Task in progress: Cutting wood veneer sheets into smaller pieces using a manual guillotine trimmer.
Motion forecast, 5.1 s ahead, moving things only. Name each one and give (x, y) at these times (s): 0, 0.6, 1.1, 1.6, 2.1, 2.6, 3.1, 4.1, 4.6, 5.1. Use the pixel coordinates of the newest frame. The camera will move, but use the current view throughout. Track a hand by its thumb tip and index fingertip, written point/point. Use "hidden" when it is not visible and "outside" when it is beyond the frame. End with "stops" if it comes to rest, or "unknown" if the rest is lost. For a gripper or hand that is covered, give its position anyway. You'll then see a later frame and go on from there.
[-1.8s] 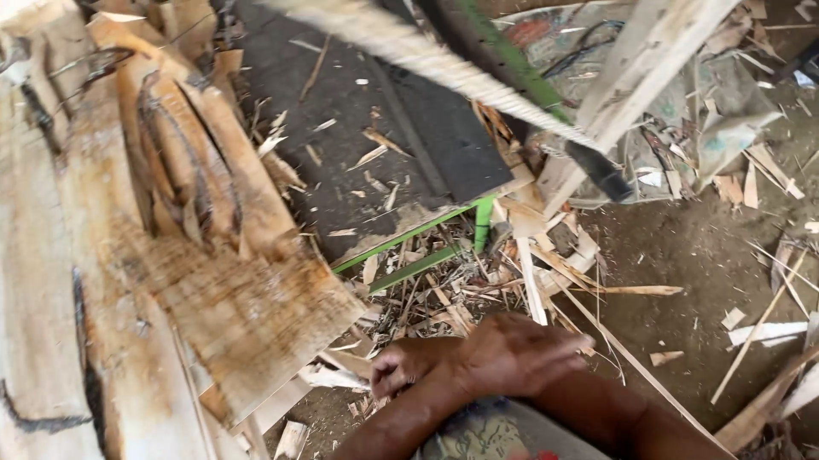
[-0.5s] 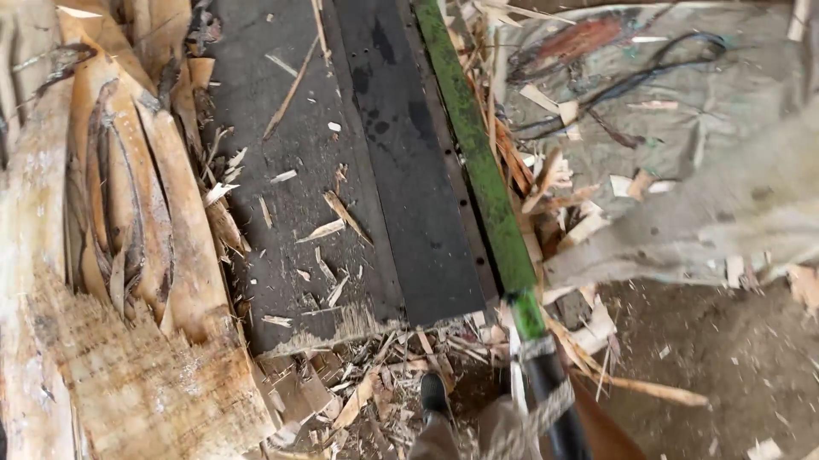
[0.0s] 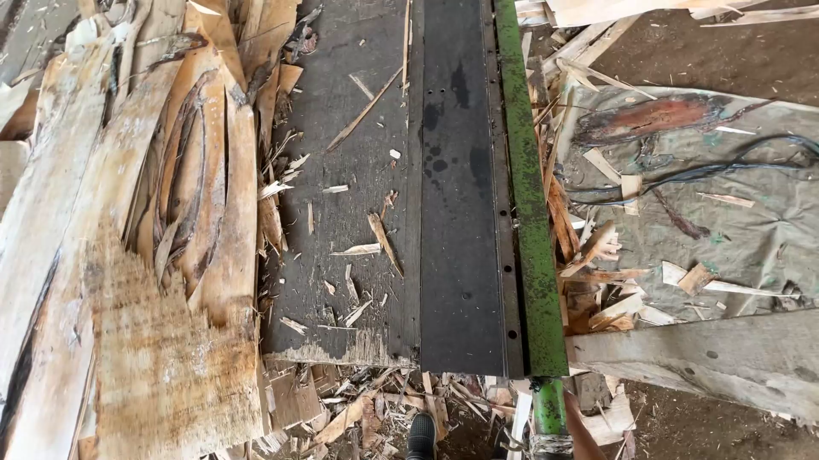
green guillotine blade lever with black handle: (530, 204) (530, 204) (530, 204) (514, 202) (500, 207) (503, 209) (489, 213) (480, 227) (453, 218) (482, 214)
small pale veneer strip: hidden (624, 181) (474, 202) (462, 240) (466, 229) (470, 228) (419, 280) (422, 248) (387, 266) (349, 312)
right hand: (551, 378)/(550, 387) (598, 305)/(598, 301) (523, 338)/(530, 311) outside/(574, 403) (517, 449)/(558, 397) (530, 435)/(554, 388) (525, 448)/(552, 396) (526, 444)/(549, 394) (498, 443)/(527, 403) (481, 403)/(480, 385)

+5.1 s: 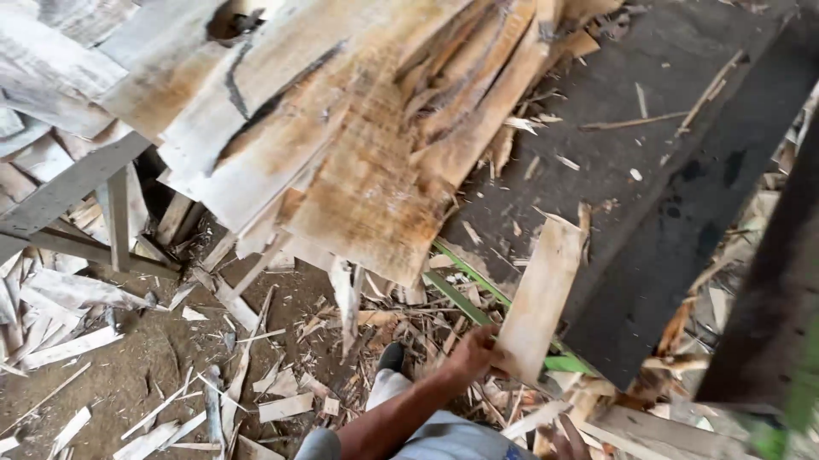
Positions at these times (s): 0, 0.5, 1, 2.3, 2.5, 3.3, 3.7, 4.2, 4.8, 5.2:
small pale veneer strip: (541, 298) (416, 278) (380, 230) hidden hidden hidden hidden hidden hidden hidden
long pale veneer sheet with curved notch: (173, 66) (173, 66) (173, 66) (173, 66) (173, 53) (155, 31) (217, 36) (309, 83) (333, 76) (309, 71)
left hand: (505, 353)/(506, 333) (395, 327)/(400, 333) (345, 303)/(353, 298) (187, 160)/(184, 165) (182, 156)/(174, 162) (186, 132)/(192, 129) (260, 144)/(266, 129) (285, 187)/(299, 166) (281, 210)/(300, 183) (251, 201)/(264, 169)
right hand: (562, 441)/(563, 426) (445, 330)/(442, 325) (392, 282)/(401, 267) (224, 227)/(219, 185) (228, 214)/(221, 193) (242, 230)/(248, 179) (263, 244)/(281, 206) (322, 188)/(371, 180) (356, 194)/(371, 199) (293, 185)/(327, 184)

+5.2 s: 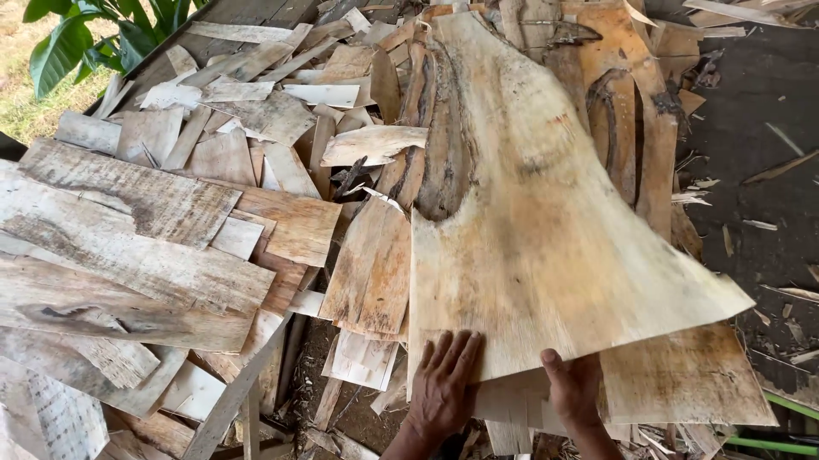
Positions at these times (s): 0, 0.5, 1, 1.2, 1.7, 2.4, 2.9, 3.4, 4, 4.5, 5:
long pale veneer sheet with curved notch: (537, 217) (520, 209) (498, 207) (507, 232) (471, 243) (510, 246) (546, 227) (541, 237) (637, 257) outside (741, 335)
wide brown veneer sheet with dark bark streak: hidden hidden (691, 273) (683, 296) (677, 302) (547, 226) stops
left hand: (473, 373)/(474, 330) (410, 339)/(403, 298) (382, 345)/(387, 302) (398, 373)/(423, 341) (352, 352)/(351, 335) (463, 368)/(475, 354) (532, 397)/(518, 354) (454, 225)/(431, 213) (452, 223)/(427, 211) (522, 284)/(517, 279) outside
right hand: (546, 348)/(562, 327) (544, 333)/(538, 346) outside outside outside (655, 374)/(656, 361) (594, 290)/(609, 288) (598, 321)/(602, 318) (707, 423)/(710, 395) outside (791, 442)/outside

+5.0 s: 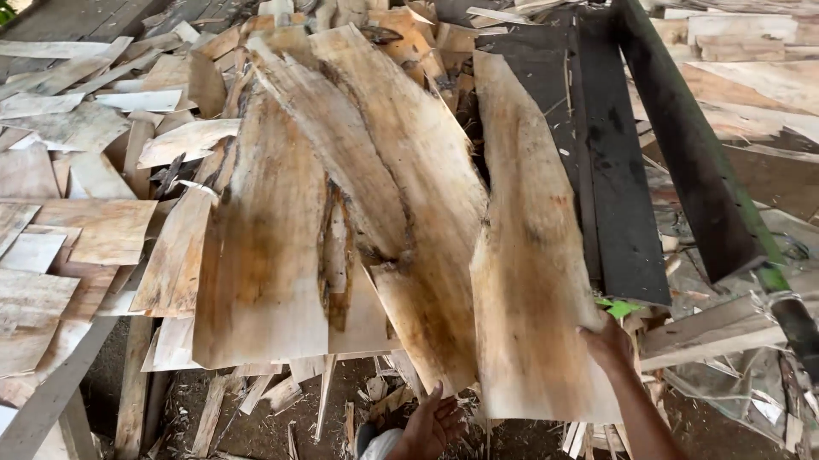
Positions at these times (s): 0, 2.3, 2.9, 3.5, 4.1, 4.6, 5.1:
green guillotine blade lever with black handle: (704, 166) hidden (776, 150) (734, 163) (731, 167) (693, 178) (765, 185)
long pale veneer sheet with curved notch: (531, 256) (615, 234) (626, 230) (622, 206) (619, 189) (603, 183) (611, 183)
left hand: (440, 385)/(454, 401) (574, 372)/(562, 362) (610, 377)/(577, 361) (608, 341)/(581, 321) (609, 308)/(580, 289) (606, 311)/(592, 299) (601, 293)/(582, 279)

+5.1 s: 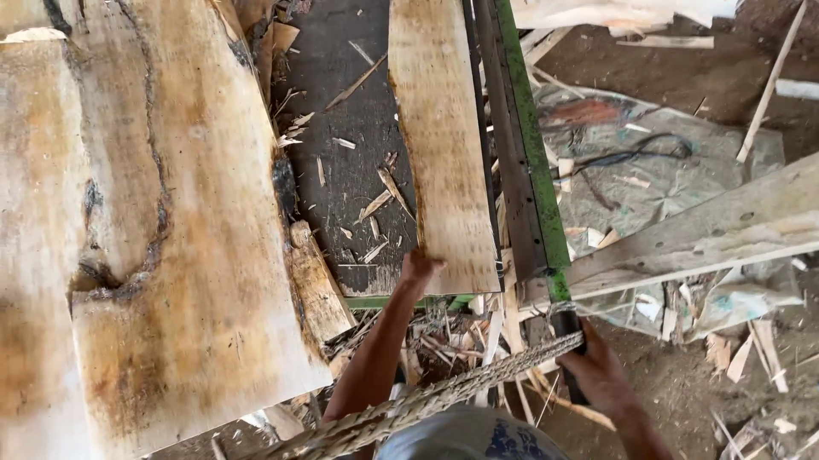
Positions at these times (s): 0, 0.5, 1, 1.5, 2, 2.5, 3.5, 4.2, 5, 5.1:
green guillotine blade lever with black handle: (531, 153) (548, 148) (548, 148) (548, 148) (548, 148) (548, 148) (548, 148) (533, 107) (523, 118) (523, 120)
long pale veneer sheet with curved notch: (442, 134) (436, 149) (436, 150) (431, 149) (438, 142) (426, 120) (445, 174) (457, 129) (453, 120) (453, 122)
tapered veneer offcut: hidden hidden (532, 213) (548, 208) (668, 101) (209, 172) stops
left hand: (445, 262)/(431, 247) (448, 283)/(413, 246) (490, 264)/(458, 233) (490, 265)/(456, 235) (487, 273)/(458, 238) (469, 303)/(466, 272) (426, 350)/(444, 350) (453, 278)/(442, 264) (458, 258)/(435, 236) (459, 257)/(433, 237)
right hand: (557, 348)/(563, 320) (502, 290)/(505, 288) (487, 261)/(485, 272) (563, 308)/(562, 299) (708, 192)/(716, 153) (450, 182)/(430, 143) (496, 322)/(492, 321) (573, 309)/(569, 282) (554, 325)/(564, 297) (558, 324)/(567, 295)

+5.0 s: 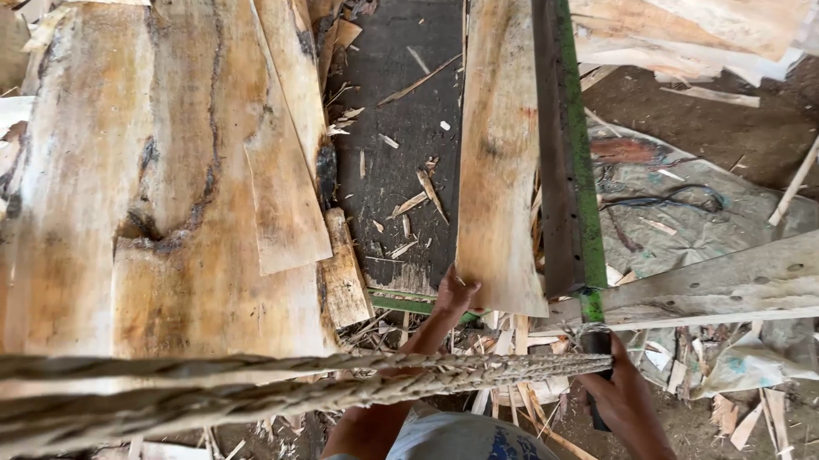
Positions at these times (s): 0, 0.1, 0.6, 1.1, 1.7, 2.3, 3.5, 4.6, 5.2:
green guillotine blade lever with black handle: (573, 160) (572, 161) (577, 161) (574, 161) (552, 168) (542, 158) (578, 208) stops
long pale veneer sheet with curved notch: (499, 151) (499, 152) (502, 151) (498, 152) (492, 160) (481, 143) (475, 204) (487, 230) (345, 217)
left hand: (480, 284)/(461, 259) (482, 284)/(458, 260) (479, 281)/(458, 256) (476, 278)/(459, 254) (471, 280)/(458, 258) (463, 269)/(450, 245) (431, 334)/(430, 326) (459, 270)/(467, 270) (378, 304)/(372, 287)
right hand: (572, 368)/(585, 343) (575, 368)/(588, 340) (580, 368)/(595, 338) (581, 369)/(595, 336) (557, 371)/(570, 349) (543, 351)/(550, 339) (535, 375)/(533, 377) unknown

